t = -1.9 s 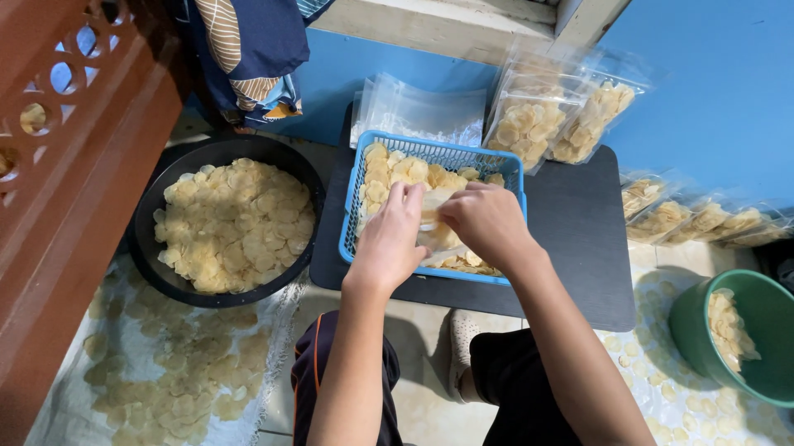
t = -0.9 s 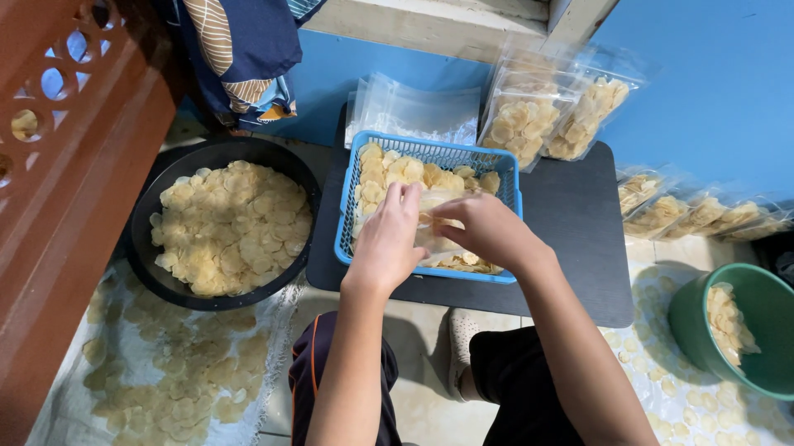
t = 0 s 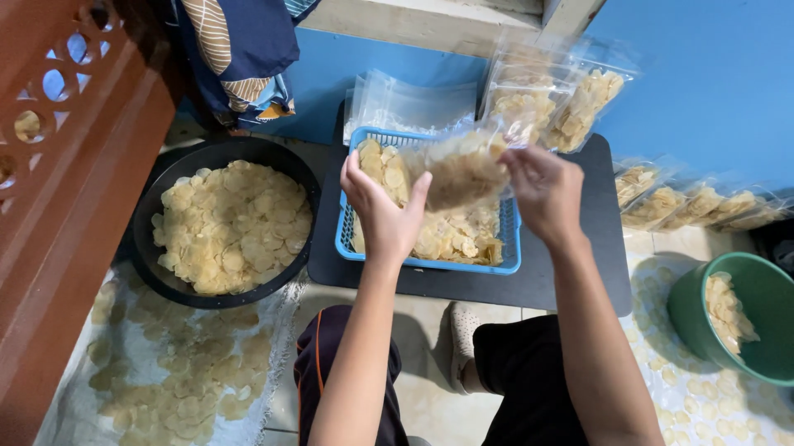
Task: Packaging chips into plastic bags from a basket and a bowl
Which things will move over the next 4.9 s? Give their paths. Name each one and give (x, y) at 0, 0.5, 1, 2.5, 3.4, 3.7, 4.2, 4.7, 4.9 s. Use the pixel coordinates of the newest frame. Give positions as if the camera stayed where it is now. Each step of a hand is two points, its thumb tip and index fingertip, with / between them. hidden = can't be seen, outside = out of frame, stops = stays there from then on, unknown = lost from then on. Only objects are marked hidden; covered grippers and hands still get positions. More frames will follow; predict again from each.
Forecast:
clear zip bag of chips: (457, 170) (431, 178) (426, 191) (449, 214) (450, 212) (449, 216) (447, 212) (442, 209) (440, 207)
left hand: (430, 175)/(359, 148) (379, 172)/(391, 174) (379, 184)/(407, 177) (433, 197)/(440, 194) (440, 192)/(436, 201) (437, 196)/(434, 206) (434, 192)/(433, 205) (430, 189)/(428, 200) (430, 191)/(425, 202)
right hand: (500, 154)/(499, 160) (475, 210)/(491, 184) (444, 293)/(442, 199) (485, 254)/(456, 225) (471, 220)/(455, 209) (473, 242)/(453, 217) (476, 230)/(455, 217) (482, 208)/(483, 213) (478, 210)/(468, 209)

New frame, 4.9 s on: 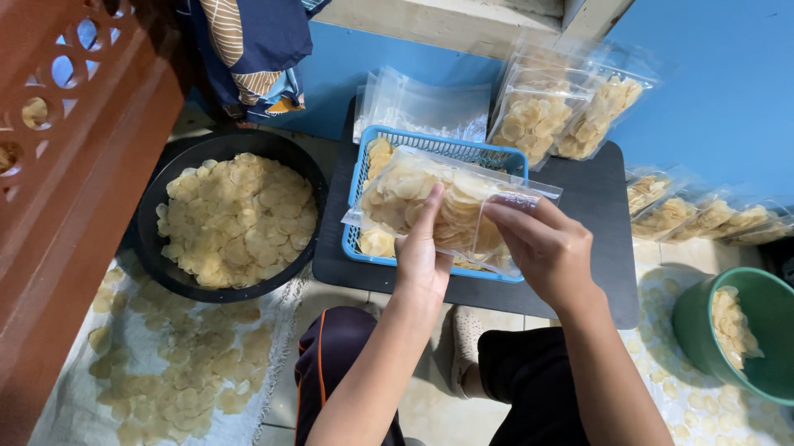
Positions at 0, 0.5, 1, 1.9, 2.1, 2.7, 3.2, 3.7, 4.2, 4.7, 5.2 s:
clear zip bag of chips: (447, 206) (445, 206) (441, 204) (438, 207) (444, 208) (437, 202) (438, 206) (433, 205) (422, 204) (422, 204) (403, 199)
left hand: (438, 189)/(431, 200) (439, 190)/(423, 191) (432, 189)/(429, 198) (423, 193)/(429, 192) (436, 187)/(421, 191) (433, 186)/(415, 189) (429, 188)/(417, 193) (431, 189)/(409, 191) (420, 185)/(402, 188) (421, 186)/(403, 192) (378, 178)/(378, 184)
right hand: (489, 211)/(479, 211) (491, 230)/(484, 223) (476, 239)/(457, 233) (508, 258)/(500, 241) (498, 243)/(489, 244) (480, 227)/(481, 244) (484, 245)/(479, 242) (465, 232)/(475, 252) (487, 238)/(490, 223) (466, 208)/(468, 206) (512, 179)/(510, 186)

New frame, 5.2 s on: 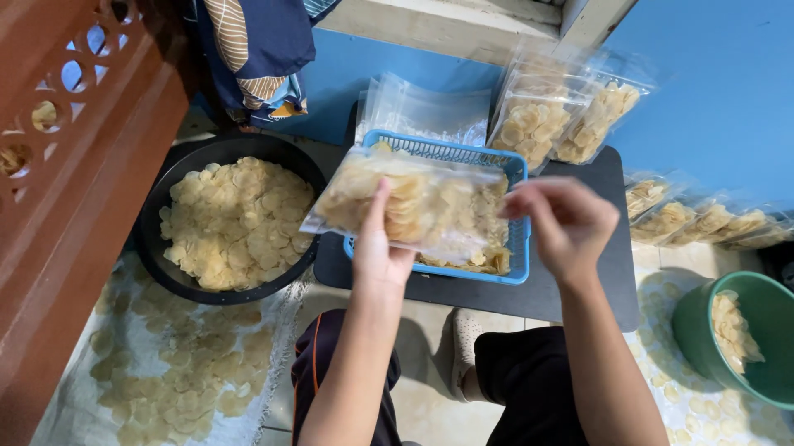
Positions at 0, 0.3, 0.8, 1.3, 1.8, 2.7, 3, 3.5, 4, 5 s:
clear zip bag of chips: (409, 204) (395, 203) (403, 205) (409, 207) (407, 203) (420, 207) (417, 208) (420, 205) (419, 204) (471, 231)
left hand: (385, 183)/(385, 189) (361, 180)/(374, 183) (370, 177)/(382, 178) (378, 177)/(389, 180) (375, 177)/(385, 178) (408, 182)/(404, 194) (407, 185)/(403, 198) (413, 183)/(405, 196) (417, 187)/(404, 196) (443, 192)/(459, 196)
right hand: (517, 186)/(515, 193) (460, 223)/(459, 220) (463, 235)/(465, 230) (452, 226)/(454, 223) (468, 198)/(475, 189) (479, 205)/(466, 215) (470, 210)/(460, 219) (467, 216)/(454, 223) (459, 220)/(453, 232) (487, 269)/(481, 190)

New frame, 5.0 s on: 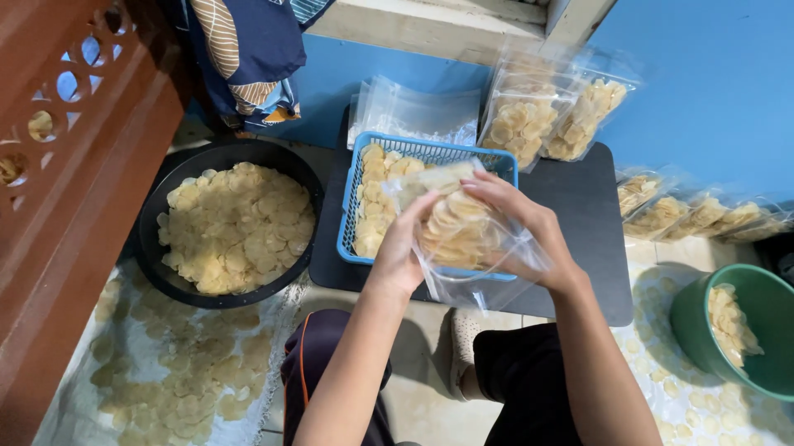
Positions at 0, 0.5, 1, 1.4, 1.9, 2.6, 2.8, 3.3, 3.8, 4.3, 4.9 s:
clear zip bag of chips: (459, 229) (483, 222) (474, 235) (458, 274) (451, 286) (456, 284) (454, 283) (452, 281) (451, 277) (475, 245) (475, 245)
left hand: (431, 191)/(447, 194) (491, 237)/(468, 162) (496, 256)/(479, 195) (484, 285)/(470, 240) (484, 288)/(469, 230) (487, 286)/(462, 213) (489, 283)/(469, 222) (491, 291)/(475, 247) (489, 282)/(486, 233) (488, 254)/(481, 194) (491, 250)/(478, 202)
right hand: (473, 267)/(466, 188) (479, 237)/(499, 199) (518, 245)/(554, 195) (515, 304)/(497, 260) (512, 293)/(502, 272) (510, 306)/(491, 238) (512, 303)/(498, 256) (518, 311)/(487, 240) (517, 310)/(489, 235) (499, 247)/(540, 160) (491, 247)/(529, 188)

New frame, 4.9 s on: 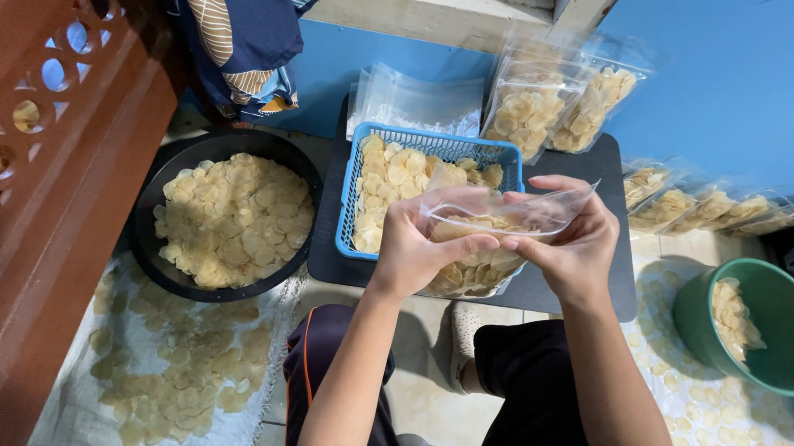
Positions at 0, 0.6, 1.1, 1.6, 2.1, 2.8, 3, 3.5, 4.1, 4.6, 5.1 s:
clear zip bag of chips: (481, 243) (483, 241) (486, 242) (482, 237) (486, 239) (494, 245) (492, 246) (492, 247) (493, 251) (496, 247) (500, 247)
left hand: (498, 248)/(485, 198) (490, 234)/(481, 215) (485, 234)/(475, 217) (478, 233)/(468, 216) (480, 240)/(469, 223) (481, 252)/(478, 225) (476, 252)/(471, 226) (485, 254)/(480, 228) (494, 252)/(486, 237) (490, 247)/(485, 233) (498, 249)/(493, 236)
right hand: (497, 244)/(537, 183) (510, 220)/(530, 185) (527, 221)/(539, 209) (549, 217)/(551, 216) (553, 222)/(561, 226) (549, 246)/(556, 229) (549, 251)/(553, 227) (537, 249)/(542, 240) (511, 252)/(523, 247) (511, 240)/(521, 245) (506, 245)/(518, 247)

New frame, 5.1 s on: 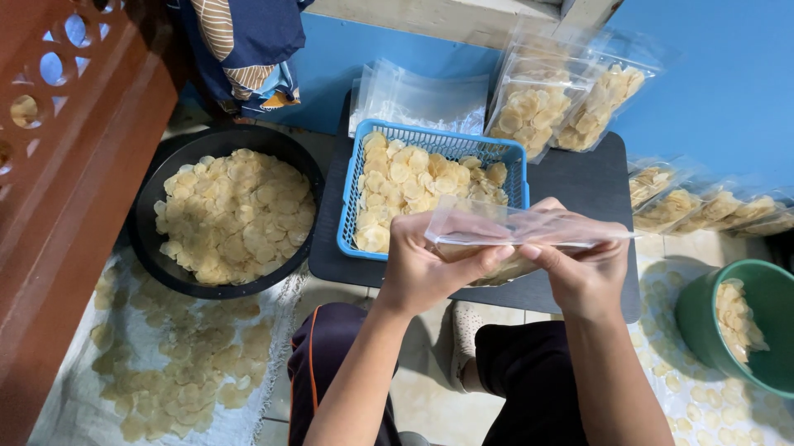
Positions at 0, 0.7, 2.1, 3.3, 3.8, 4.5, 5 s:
clear zip bag of chips: (506, 249) (507, 249) (515, 240) (496, 236) (489, 234) (636, 129) (600, 124)
left hand: (506, 252)/(500, 238) (507, 252)/(503, 236) (489, 222)/(494, 222) (504, 220)/(487, 196) (480, 205)/(469, 199) (431, 176)/(396, 156) (419, 202)/(404, 181)
right hand: (513, 247)/(525, 249) (518, 247)/(530, 248) (531, 230)/(547, 232) (551, 199)/(545, 207) (556, 196)/(536, 203) (614, 162)/(642, 144) (598, 148)/(610, 136)

